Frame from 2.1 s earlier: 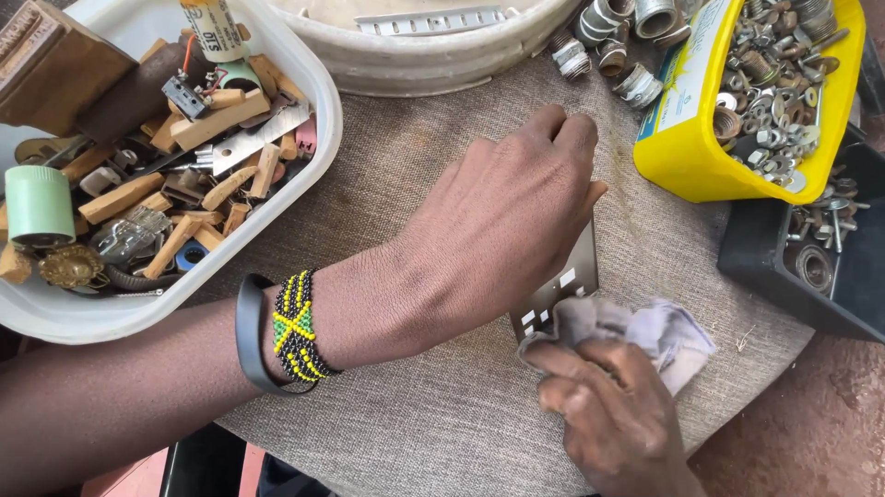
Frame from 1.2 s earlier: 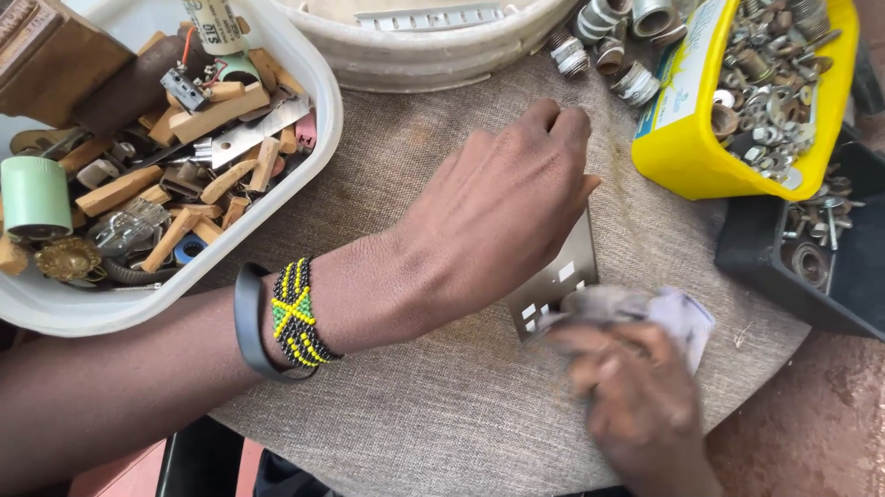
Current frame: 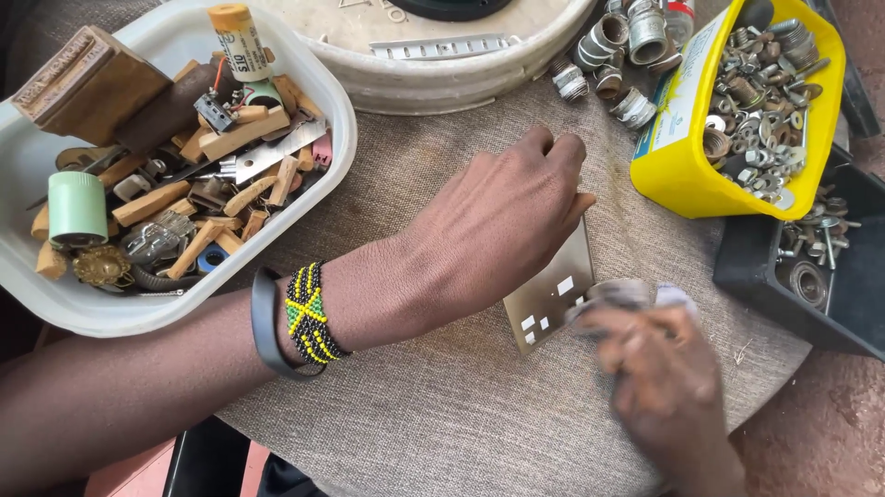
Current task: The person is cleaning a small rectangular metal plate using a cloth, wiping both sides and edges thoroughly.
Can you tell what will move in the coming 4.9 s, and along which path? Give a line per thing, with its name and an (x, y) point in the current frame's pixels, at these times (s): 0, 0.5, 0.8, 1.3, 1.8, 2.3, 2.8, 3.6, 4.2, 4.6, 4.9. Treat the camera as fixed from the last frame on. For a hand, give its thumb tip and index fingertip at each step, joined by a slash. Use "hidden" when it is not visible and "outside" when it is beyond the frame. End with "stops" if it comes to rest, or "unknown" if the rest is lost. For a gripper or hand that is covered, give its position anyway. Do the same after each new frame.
small rectangular metal plate: (543, 273) (544, 282) (541, 293) (546, 297) (554, 293) (551, 285) (547, 280) (540, 277) (548, 276) (542, 253) (539, 250)
pale lilac cleaning cloth: (633, 300) (649, 294) (652, 300) (606, 260) (662, 318) (627, 287) (645, 305) (594, 296) (628, 381) (570, 315) (577, 330)
left hand: (590, 199)/(558, 184) (580, 207)/(544, 190) (582, 214)/(538, 205) (579, 219)/(535, 199) (594, 226)/(553, 195) (568, 212)/(552, 192) (559, 210)/(559, 183) (554, 212)/(560, 182) (543, 201)/(552, 184) (545, 205)/(560, 186) (544, 208)/(560, 186)
right hand: (619, 347)/(609, 347) (620, 297)/(622, 286) (628, 345)/(608, 308) (629, 293)/(576, 275) (630, 318)/(636, 280) (600, 250)/(591, 235) (607, 371)/(541, 346) (613, 348)/(573, 323) (659, 422)/(597, 417) (587, 331)/(544, 282) (599, 338)/(553, 305)

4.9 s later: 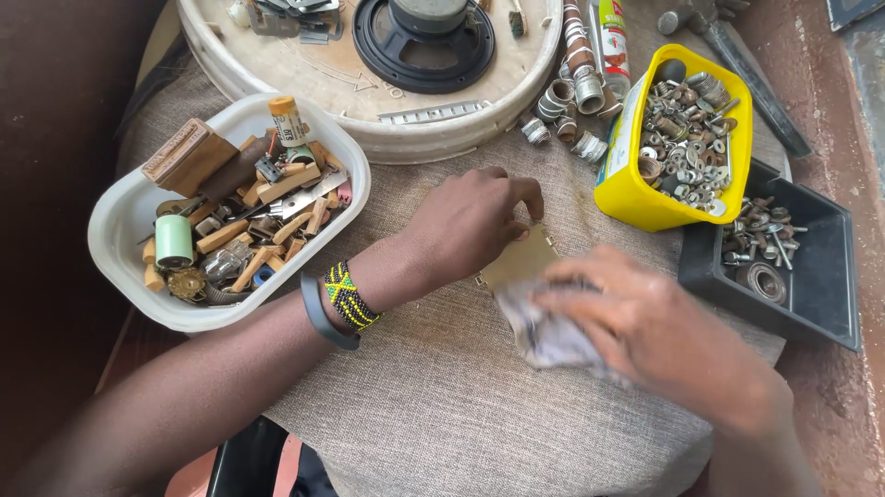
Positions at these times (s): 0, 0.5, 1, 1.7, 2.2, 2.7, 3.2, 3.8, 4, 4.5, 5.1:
small rectangular metal plate: (523, 269) (514, 299) (512, 306) (512, 299) (508, 308) (512, 311) (522, 282) (511, 312) (521, 280) (523, 286) (536, 297)
pale lilac cleaning cloth: (553, 327) (545, 299) (531, 304) (549, 313) (553, 325) (552, 330) (567, 356) (551, 333) (566, 357) (571, 358) (609, 325)
left hand: (523, 234)/(534, 216) (519, 231)/(533, 215) (516, 227)/(518, 208) (519, 230)/(519, 208) (518, 232)/(520, 213) (514, 230)/(526, 215) (523, 236)/(530, 216) (518, 233)/(530, 218) (525, 235)/(537, 223) (524, 236)/(543, 231) (524, 237)/(542, 233)
right hand: (573, 334)/(531, 307) (519, 302)/(506, 274) (499, 291)/(487, 265) (523, 282)/(499, 263) (525, 293)/(504, 279) (520, 290)/(489, 276) (546, 344)/(515, 331) (520, 305)/(496, 288) (542, 341)/(512, 327) (544, 340)/(518, 318) (600, 339)/(564, 314)

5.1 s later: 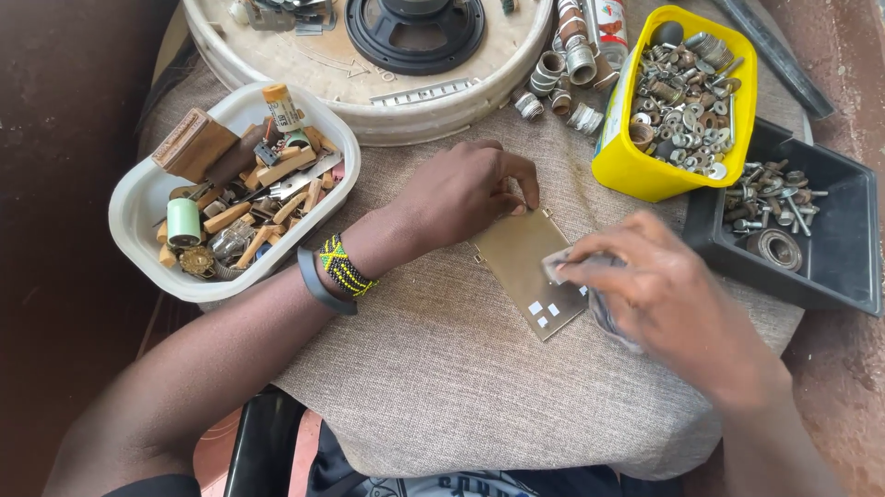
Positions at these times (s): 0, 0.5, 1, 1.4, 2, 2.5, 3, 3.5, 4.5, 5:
pale lilac cleaning cloth: (597, 290) (567, 299) (614, 288) (596, 303) (597, 303) (595, 295) (618, 312) (606, 317) (568, 334) (629, 332)
right hand: (589, 305)/(552, 281) (591, 318)/(542, 301) (608, 295)/(573, 276) (592, 316)/(535, 296) (619, 320)/(576, 292) (619, 325)/(564, 290) (614, 337)/(554, 320) (626, 324)/(579, 299) (611, 366)/(552, 343) (641, 305)/(627, 280)

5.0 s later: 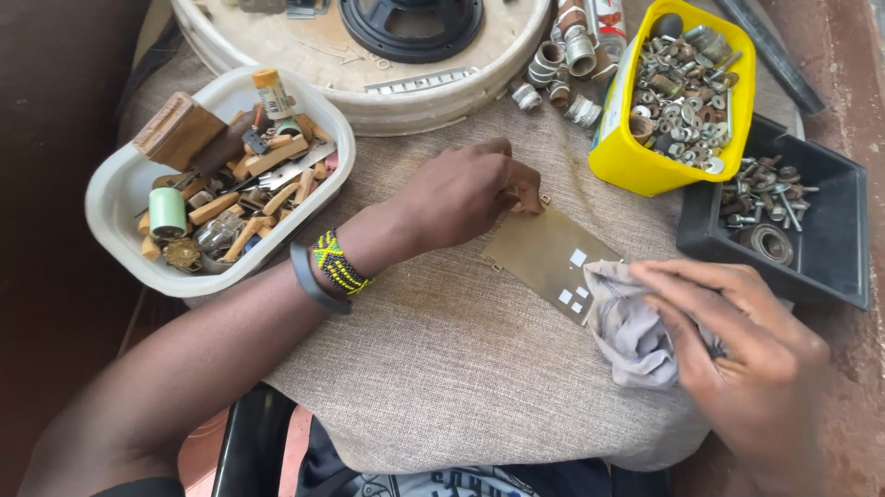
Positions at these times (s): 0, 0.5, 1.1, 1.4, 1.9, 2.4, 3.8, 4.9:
small rectangular metal plate: (548, 255) (562, 259) (562, 264) stops
pale lilac cleaning cloth: (636, 326) (643, 329) (657, 337) (663, 336) (632, 348) (643, 350) (664, 294) (627, 315)
left hand: (519, 203)/(534, 211) (553, 302)/(592, 228) (554, 309)/(587, 233) (546, 308)/(588, 236) (544, 307)/(588, 236) (547, 307)/(591, 238) (550, 311)/(595, 240) (546, 312)/(600, 203)
right hand: (648, 299)/(635, 274) (639, 309)/(632, 271) (616, 317)/(624, 300) (617, 312)/(627, 307) (593, 340)/(589, 307) (612, 337)/(588, 313) (654, 282)/(619, 272) (639, 311)/(603, 299)

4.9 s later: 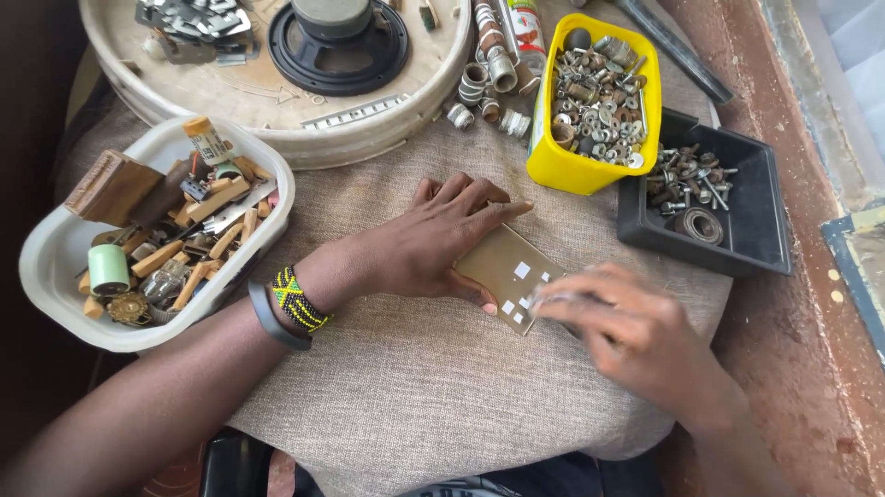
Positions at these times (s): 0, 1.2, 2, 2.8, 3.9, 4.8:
small rectangular metal plate: (503, 271) (485, 266) (494, 266) (482, 263) (487, 264) (476, 241)
pale lilac cleaning cloth: (570, 308) (536, 271) (553, 272) (529, 282) (538, 274) (494, 294)
left hand: (496, 315)/(532, 206) (492, 313)/(509, 166) (494, 320)/(504, 160) (492, 317)/(502, 163) (485, 317)/(513, 166) (480, 321)/(507, 169)
right hand: (582, 303)/(546, 295) (493, 231)/(498, 199) (524, 238)/(515, 219) (501, 265)/(491, 256) (530, 262)/(496, 231) (480, 289)/(465, 278)

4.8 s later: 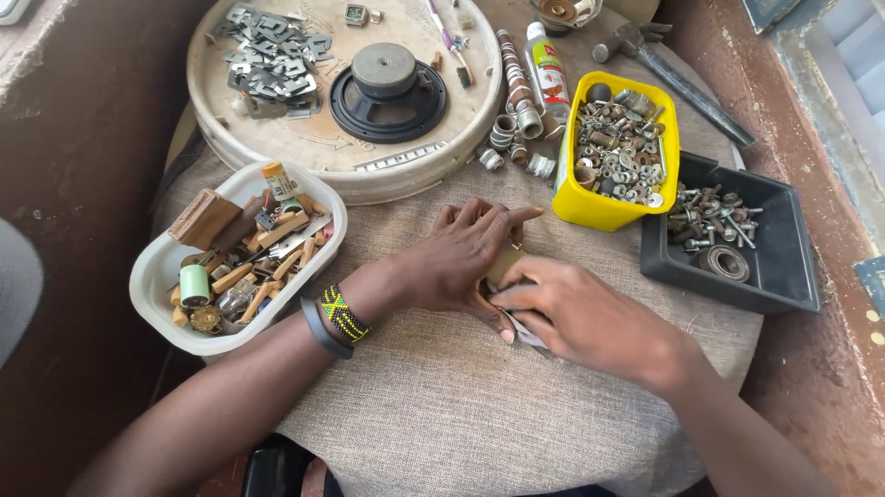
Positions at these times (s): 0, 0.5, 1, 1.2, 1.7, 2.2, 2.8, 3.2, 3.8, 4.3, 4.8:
small rectangular metal plate: (506, 273) (520, 291) (519, 296) (518, 296) (506, 281) (509, 296) (515, 294) (522, 297) (517, 296) (526, 300) (513, 294)
pale lilac cleaning cloth: (523, 323) (568, 353) (555, 292) (529, 288) (538, 322) (534, 303) (548, 304) (573, 312) (565, 325) (599, 307) (540, 309)
left hand: (509, 348)/(535, 210) (506, 349)/(534, 220) (499, 349)/(532, 211) (502, 340)/(535, 214) (502, 337)/(535, 213) (499, 338)/(530, 207) (502, 341)/(525, 219) (508, 345)/(529, 232) (506, 337)/(541, 251) (510, 338)/(538, 254) (513, 341)/(530, 251)
right hand: (509, 318)/(495, 308) (540, 344)/(523, 343) (532, 284)/(521, 263) (541, 316)/(513, 293) (531, 347)/(505, 324) (522, 274)/(504, 255) (538, 277)/(531, 268) (568, 296)/(558, 284) (576, 324)/(541, 299) (594, 304)/(576, 277) (545, 322)/(517, 292)

